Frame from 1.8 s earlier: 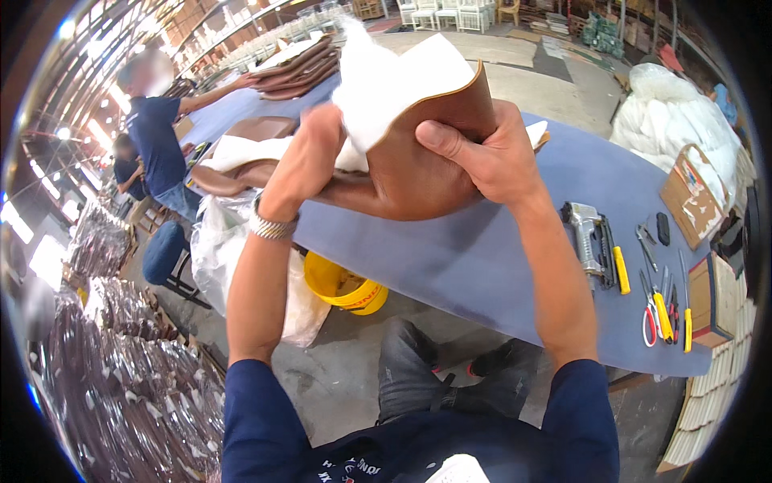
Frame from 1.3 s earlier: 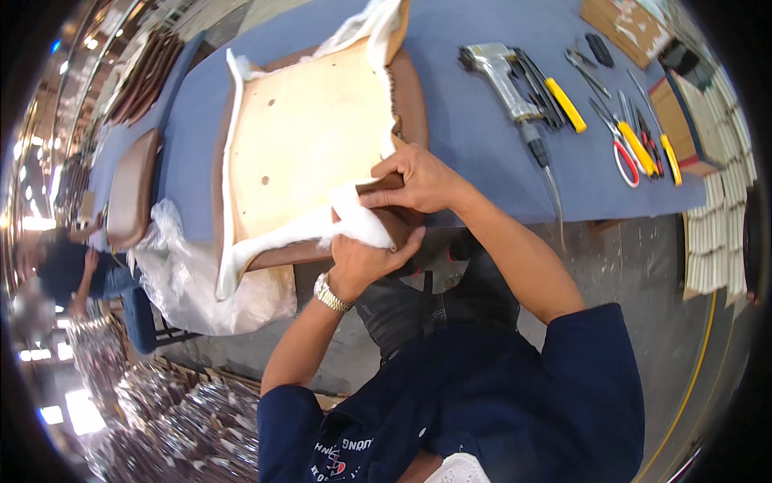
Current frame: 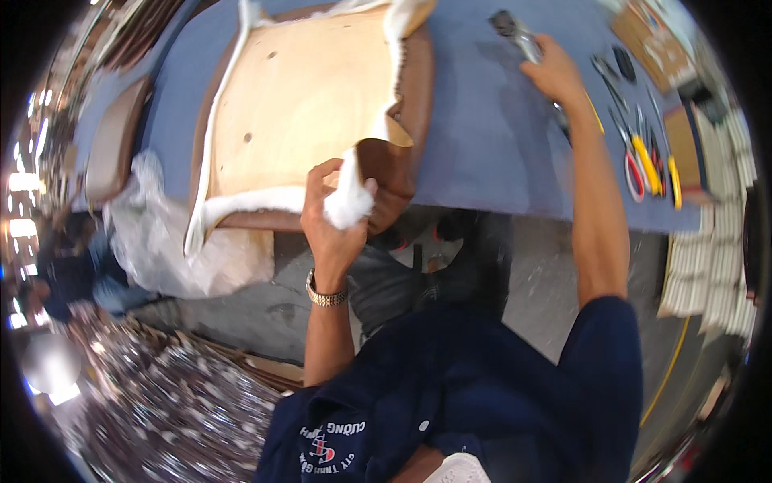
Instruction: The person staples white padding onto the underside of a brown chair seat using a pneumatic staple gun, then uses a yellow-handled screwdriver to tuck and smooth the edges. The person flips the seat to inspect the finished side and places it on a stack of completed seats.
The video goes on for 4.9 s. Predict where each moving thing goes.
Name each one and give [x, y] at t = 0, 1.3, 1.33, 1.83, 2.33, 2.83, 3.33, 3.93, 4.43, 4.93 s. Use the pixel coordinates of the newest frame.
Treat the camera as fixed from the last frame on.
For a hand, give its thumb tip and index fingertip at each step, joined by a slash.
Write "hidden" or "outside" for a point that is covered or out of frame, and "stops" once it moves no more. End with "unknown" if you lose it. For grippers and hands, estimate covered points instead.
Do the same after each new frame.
brown chair seat with white padding: [308, 115] [292, 151] [291, 145] [300, 123] [285, 135] [275, 141] [277, 135] [282, 132] [289, 142] [281, 141]
silver pneumatic staple gun: [531, 51] [425, 236] [435, 240] [470, 255] [464, 240] [469, 227] [472, 208] [455, 173] [441, 165] [444, 182]
left hand: [373, 184]/[343, 164] [354, 169]/[303, 125] [344, 169]/[292, 123] [377, 174]/[344, 156] [389, 182]/[343, 188] [393, 200]/[345, 192] [361, 163]/[339, 169] [371, 157]/[358, 163] [376, 151]/[370, 161] [374, 174]/[348, 180]
right hand: [524, 61]/[533, 37] [426, 264]/[425, 243] [430, 267]/[428, 247] [463, 279]/[467, 263] [459, 269]/[460, 252] [461, 257]/[462, 241] [467, 233]/[468, 216] [459, 204]/[454, 183] [440, 203]/[434, 183] [446, 200]/[441, 186]

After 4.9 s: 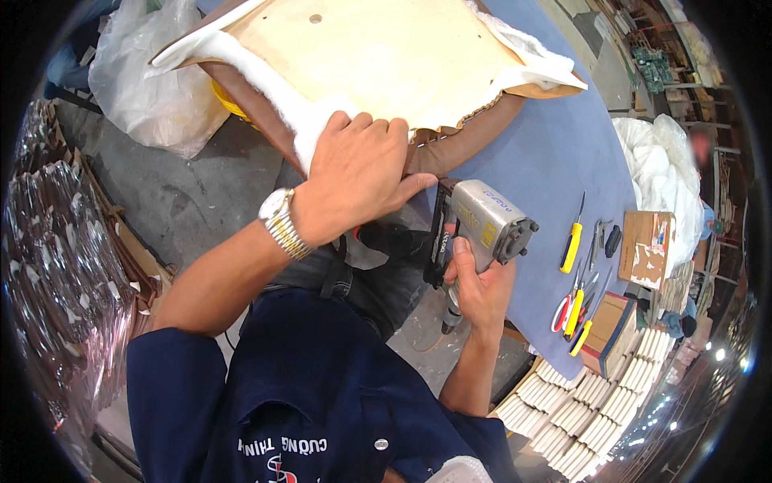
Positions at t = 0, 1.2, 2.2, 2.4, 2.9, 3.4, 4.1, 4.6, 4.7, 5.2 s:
brown chair seat with white padding: [374, 63] [374, 76] [357, 70] [364, 70] [366, 61] [362, 73] [365, 59] [363, 73] [363, 69] [360, 60]
silver pneumatic staple gun: [479, 227] [464, 199] [466, 208] [456, 201] [469, 227] [460, 213] [465, 224] [450, 210] [446, 202] [451, 234]
left hand: [419, 166]/[391, 149] [417, 152]/[404, 147] [412, 159]/[397, 149] [419, 149]/[397, 143] [407, 163]/[395, 145] [406, 161]/[394, 149] [396, 161]/[389, 147] [398, 160]/[393, 150] stops
right hand: [458, 236]/[456, 221] [438, 222]/[445, 207] [439, 236]/[443, 216] [429, 225]/[436, 214] [443, 245]/[447, 227] [431, 242]/[436, 220] [435, 246]/[439, 227] [424, 236]/[430, 222] [418, 230]/[426, 218] [420, 253]/[427, 237]

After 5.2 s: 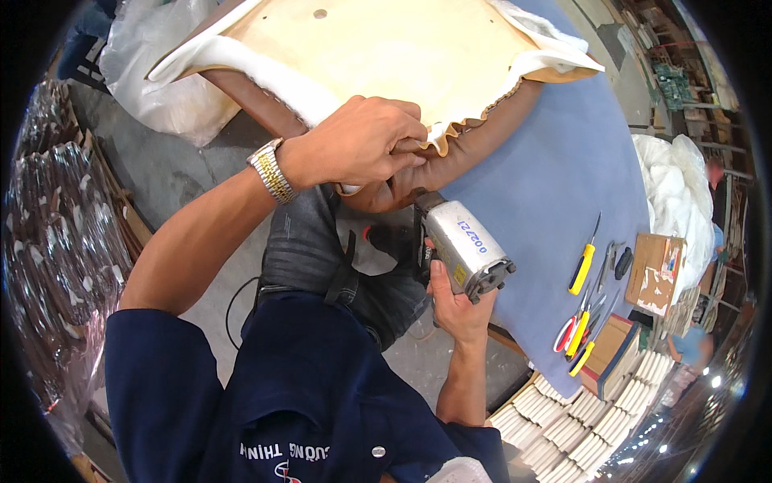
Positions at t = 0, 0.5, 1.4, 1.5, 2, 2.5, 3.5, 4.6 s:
brown chair seat with white padding: [380, 58] [380, 74] [397, 48] [405, 51] [401, 54] [401, 84] [416, 85] [396, 124]
silver pneumatic staple gun: [462, 248] [445, 230] [547, 269] [548, 273] [548, 272] [552, 268] stops
yellow-handled screwdriver: [585, 260] [585, 260] [585, 260] [585, 260] [585, 260] [585, 260] [543, 347] [474, 290]
left hand: [411, 161]/[411, 144] [417, 171]/[412, 152] [511, 136]/[504, 88] [510, 144]/[511, 91] [457, 200]/[460, 166] [485, 230]/[486, 201] [455, 113]/[473, 81] outside
right hand: [428, 265]/[436, 249] [411, 269]/[426, 242] [520, 267]/[549, 257] [520, 272]/[550, 261] [521, 268]/[549, 260] [526, 267]/[554, 260] [531, 355]/[552, 332] [465, 315]/[485, 292]

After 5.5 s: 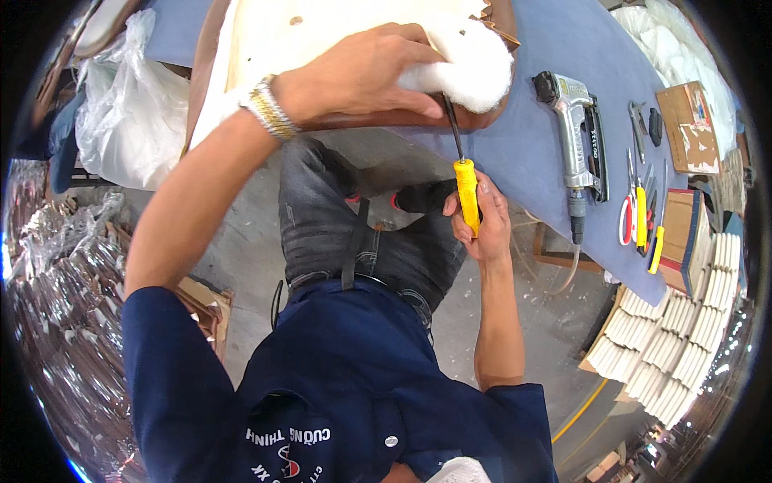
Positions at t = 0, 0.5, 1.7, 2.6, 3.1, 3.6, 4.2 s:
brown chair seat with white padding: [350, 30] [347, 23] [351, 8] [366, 7] [364, 7] outside outside
silver pneumatic staple gun: [577, 135] [577, 135] [577, 135] [577, 135] [576, 121] [574, 118] [570, 118]
yellow-handled screwdriver: [463, 171] [448, 162] [500, 174] [622, 162] [616, 159] stops
left hand: [434, 94]/[438, 56] [392, 63]/[387, 61] [452, 107]/[438, 94] [273, 189]/[276, 190] [180, 142]/[197, 125] [315, 33]/outside [433, 104]/[427, 72]
right hand: [486, 182]/[457, 165] [474, 185]/[460, 166] [524, 166]/[498, 163] [619, 170]/[628, 160] [570, 152]/[589, 128] [563, 141]/[582, 114] [554, 135]/[576, 112]

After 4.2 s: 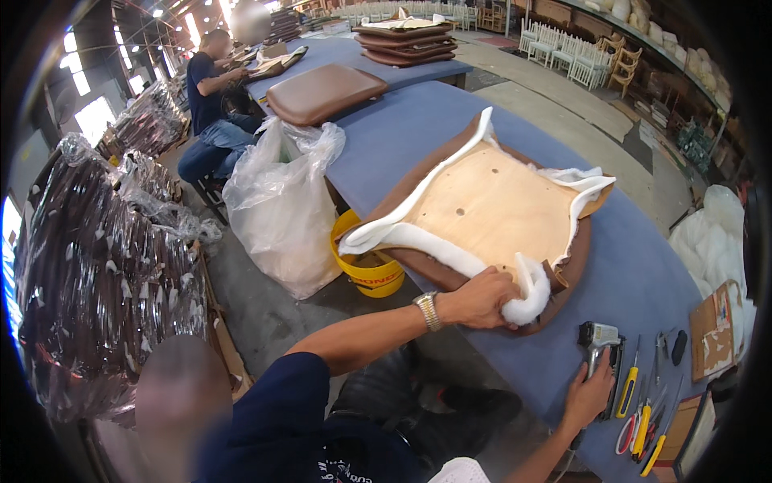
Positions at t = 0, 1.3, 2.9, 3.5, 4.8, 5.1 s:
brown chair seat with white padding: [489, 215] [498, 247] [494, 278] [481, 264] [470, 281] [470, 244]
silver pneumatic staple gun: [600, 356] [471, 362] [467, 329] [488, 386] [486, 346] [492, 411]
left hand: [510, 334]/[515, 310] [491, 316]/[511, 309] [502, 332]/[520, 322] [507, 336]/[511, 314] [491, 334]/[511, 324] [490, 331]/[495, 307]
right hand: [588, 368]/[610, 349] [473, 395]/[497, 385] [475, 382]/[500, 370] [474, 413]/[499, 397] [475, 389]/[487, 377] [462, 422]/[471, 414]

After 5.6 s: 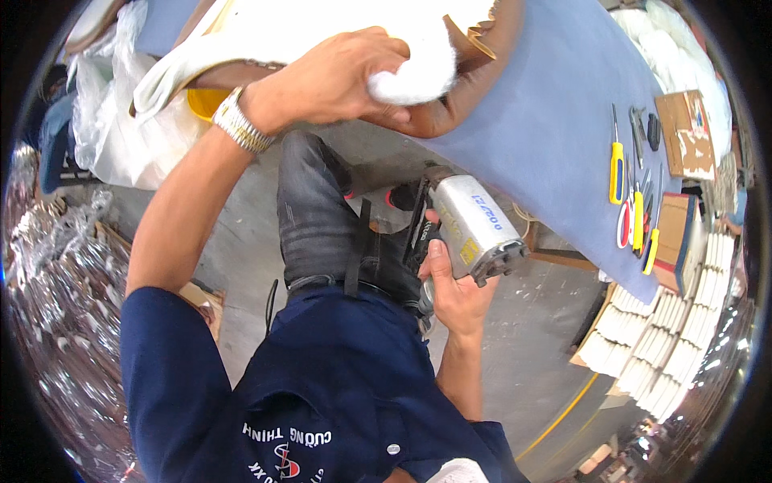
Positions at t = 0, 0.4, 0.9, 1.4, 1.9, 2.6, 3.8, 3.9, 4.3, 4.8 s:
brown chair seat with white padding: [350, 24] [340, 36] [338, 38] [334, 21] [333, 21] [338, 26] outside outside outside outside
silver pneumatic staple gun: [468, 227] [476, 212] [476, 191] [455, 212] [459, 219] [446, 201] [601, 139] [573, 103] [568, 133] [568, 133]
yellow-handled screwdriver: [616, 162] [616, 162] [616, 162] [616, 162] [616, 162] [616, 162] [616, 162] [616, 162] [609, 154] [525, 204]
left hand: [410, 101]/[404, 71] [404, 93]/[411, 75] [402, 110]/[415, 86] [382, 99]/[385, 69] [389, 107]/[378, 73] [379, 111]/[392, 87] [377, 119]/[337, 84] [389, 105]/[331, 79] [351, 98]/[357, 67] [380, 77]/[366, 55]
right hand: [432, 245]/[451, 213] [439, 224]/[454, 192] [429, 196]/[442, 170] [415, 230]/[426, 200] [420, 240]/[443, 202] [401, 214]/[417, 182] [590, 152]/[616, 135] [565, 121]/[584, 101] [603, 165]/[612, 161] [529, 239]/[535, 202]

